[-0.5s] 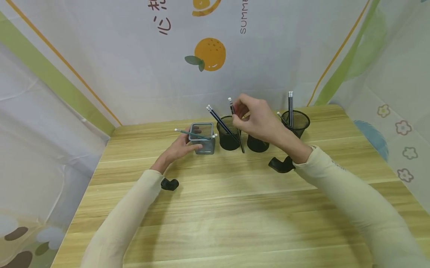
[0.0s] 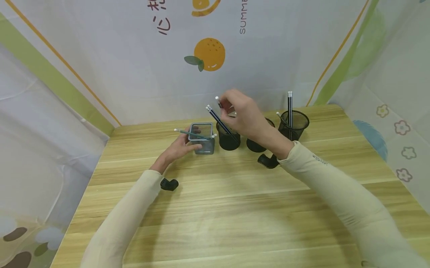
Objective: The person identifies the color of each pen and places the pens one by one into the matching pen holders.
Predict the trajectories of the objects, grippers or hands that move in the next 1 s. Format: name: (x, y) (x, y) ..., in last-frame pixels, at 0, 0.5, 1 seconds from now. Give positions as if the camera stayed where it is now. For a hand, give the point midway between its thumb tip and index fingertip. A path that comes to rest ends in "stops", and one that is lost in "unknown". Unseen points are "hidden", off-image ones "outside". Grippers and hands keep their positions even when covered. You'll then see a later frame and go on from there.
dark pencil with white eraser: (228, 117) (222, 132) (224, 133)
right hand: (219, 108) (214, 128) (223, 134)

